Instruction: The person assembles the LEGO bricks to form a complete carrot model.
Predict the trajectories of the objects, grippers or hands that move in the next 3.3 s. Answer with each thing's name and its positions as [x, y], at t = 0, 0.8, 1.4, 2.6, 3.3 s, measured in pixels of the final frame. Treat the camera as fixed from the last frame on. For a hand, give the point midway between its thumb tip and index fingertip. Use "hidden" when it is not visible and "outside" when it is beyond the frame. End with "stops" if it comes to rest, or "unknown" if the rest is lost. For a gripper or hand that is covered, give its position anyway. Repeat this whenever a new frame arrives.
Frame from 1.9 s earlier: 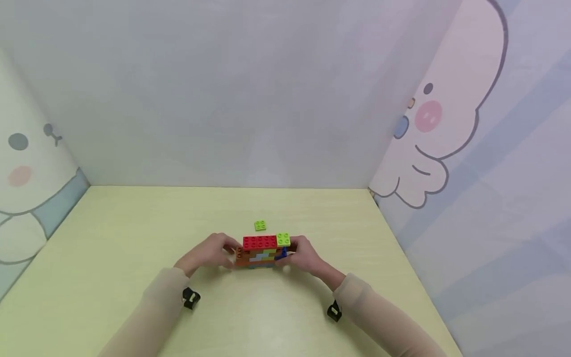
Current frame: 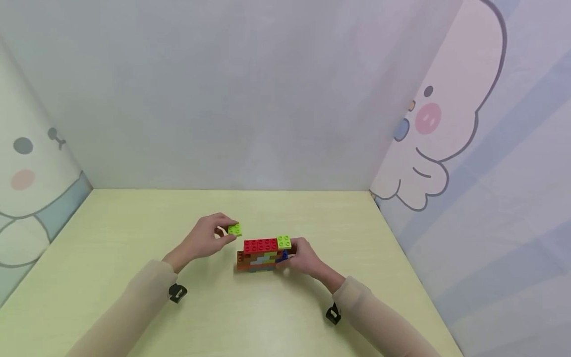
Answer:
small lime green square LEGO plate: [235, 229] [239, 240] [241, 240] [241, 241] [242, 213]
multicolored LEGO model: [264, 257] [260, 253] [262, 253] [260, 254] [257, 235]
left hand: [235, 234] [242, 245] [244, 247] [241, 261] [237, 242]
right hand: [274, 261] [271, 259] [272, 259] [271, 260] [271, 240]

